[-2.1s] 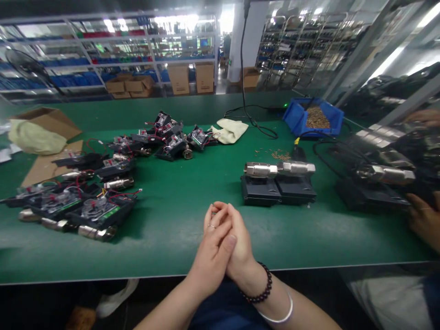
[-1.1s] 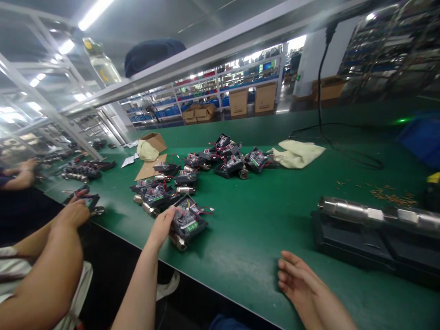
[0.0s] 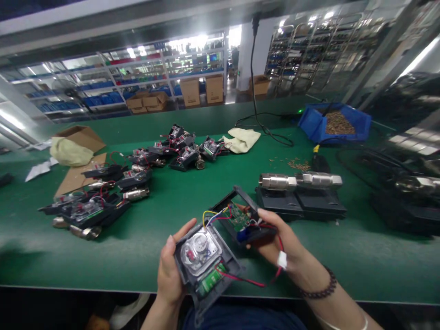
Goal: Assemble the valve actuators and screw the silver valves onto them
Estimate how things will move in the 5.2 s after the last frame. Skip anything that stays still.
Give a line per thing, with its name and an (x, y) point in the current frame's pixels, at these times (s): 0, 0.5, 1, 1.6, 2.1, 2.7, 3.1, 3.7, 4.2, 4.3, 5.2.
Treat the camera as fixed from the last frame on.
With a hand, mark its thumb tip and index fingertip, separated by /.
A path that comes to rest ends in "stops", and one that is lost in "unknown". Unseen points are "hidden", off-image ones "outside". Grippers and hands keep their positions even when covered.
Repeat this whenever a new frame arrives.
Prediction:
dark grey actuator with silver valve: (217, 249) (230, 234) (246, 234) (251, 238) (254, 240) (255, 241) (254, 209) (254, 241) (254, 225) (254, 225) (252, 232)
left hand: (173, 232)/(194, 223) (198, 261)/(193, 231) (236, 210)/(231, 208) (228, 209)/(232, 208) (231, 209)/(235, 205) (231, 209)/(229, 213) (287, 252)/(281, 259) (239, 212)/(244, 209) (242, 255)/(270, 260) (234, 248)/(263, 249) (238, 243)/(225, 215)
right hand: (249, 215)/(234, 213) (240, 187)/(232, 196) (245, 189)/(236, 200) (243, 190)/(235, 199) stops

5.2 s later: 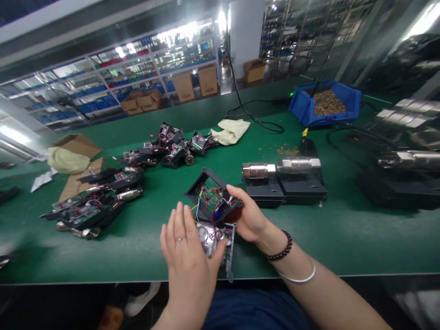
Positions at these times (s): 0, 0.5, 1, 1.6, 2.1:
dark grey actuator with silver valve: (214, 222) (221, 227) (212, 234) (215, 247) (208, 263)
left hand: (216, 233)/(198, 207) (219, 238)/(219, 224) (212, 249)/(197, 232) (213, 262)/(196, 235) (190, 254)/(202, 228)
right hand: (223, 186)/(211, 194) (221, 216)/(213, 204) (219, 242)/(212, 212) (218, 262)/(204, 226) (216, 284)/(197, 248)

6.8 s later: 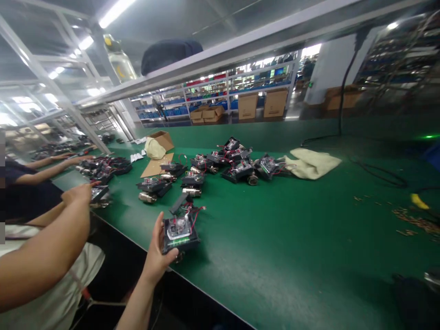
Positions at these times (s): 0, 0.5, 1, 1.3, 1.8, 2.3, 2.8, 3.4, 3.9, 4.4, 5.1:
dark grey actuator with silver valve: (180, 231) (281, 290) (308, 276) (311, 260) (338, 280) (342, 271) (350, 288) (333, 261) (334, 272) (368, 286) (333, 266)
left hand: (176, 245)/(161, 214) (256, 316)/(244, 232) unknown

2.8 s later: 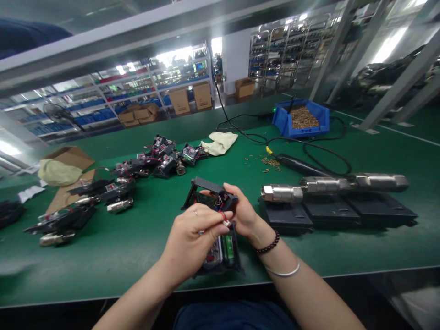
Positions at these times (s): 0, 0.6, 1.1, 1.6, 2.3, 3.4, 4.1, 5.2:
dark grey actuator with silver valve: (216, 226) (214, 213) (215, 220) (219, 220) (215, 216) (214, 220) (216, 220) (218, 218)
left hand: (228, 223)/(237, 222) (232, 228)/(231, 236) (195, 227)/(198, 236) (219, 231)/(241, 223) (227, 239)/(233, 238) (227, 245)/(233, 238) (223, 240)/(230, 233) (224, 234)/(201, 211)
right hand: (220, 184)/(203, 194) (219, 183)/(207, 193) (221, 180)/(210, 187) unknown

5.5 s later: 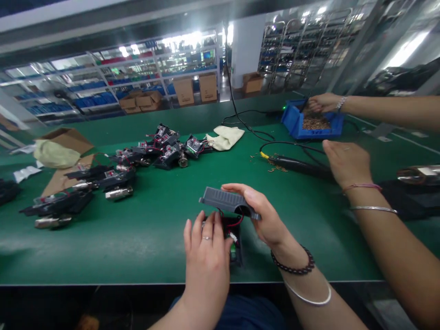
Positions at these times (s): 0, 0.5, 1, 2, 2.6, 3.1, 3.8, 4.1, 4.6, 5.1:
dark grey actuator with silver valve: (229, 218) (226, 221) (228, 221) (220, 239) (221, 236) (222, 268) (220, 283) (219, 272) (197, 229) (182, 205)
left hand: (224, 236)/(220, 216) (217, 233)/(232, 214) (224, 228)/(232, 216) (208, 254)/(204, 223) (209, 249)/(204, 222) (207, 276)/(203, 231) (218, 320)/(210, 264) (217, 295)/(212, 250) (193, 230)/(193, 214) (178, 195)/(186, 197)
right hand: (240, 190)/(223, 189) (232, 219)/(225, 204) (238, 226)/(229, 205) (227, 263)/(217, 224) (229, 255)/(217, 221) (231, 291)/(235, 231) (231, 325)/(224, 268) (227, 310)/(222, 255) (199, 241)/(199, 212) (192, 189)/(188, 197)

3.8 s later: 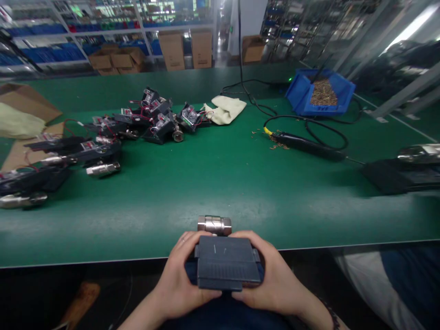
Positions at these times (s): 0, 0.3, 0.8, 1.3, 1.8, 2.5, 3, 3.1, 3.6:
dark grey actuator with silver valve: (224, 257) (224, 247) (200, 207) (180, 182) (197, 177) (196, 172) (187, 175) (188, 179) (197, 178)
pale yellow cloth: (225, 110) (225, 110) (225, 110) (225, 110) (225, 110) (225, 110) (225, 110) (225, 110) (203, 135)
left hand: (225, 290)/(213, 239) (225, 270)/(214, 227) (197, 208)/(192, 192) (174, 171)/(183, 174) (183, 163)/(195, 166) (186, 153)/(193, 169) (184, 172)/(182, 173) (187, 179)/(181, 173) (198, 190)/(192, 175)
right hand: (235, 292)/(227, 243) (234, 282)/(225, 231) (204, 220)/(200, 190) (192, 165)/(187, 173) (198, 159)/(194, 165) (200, 156)/(196, 166) (194, 154)/(191, 150) (208, 128)/(206, 128) (196, 148)/(198, 150)

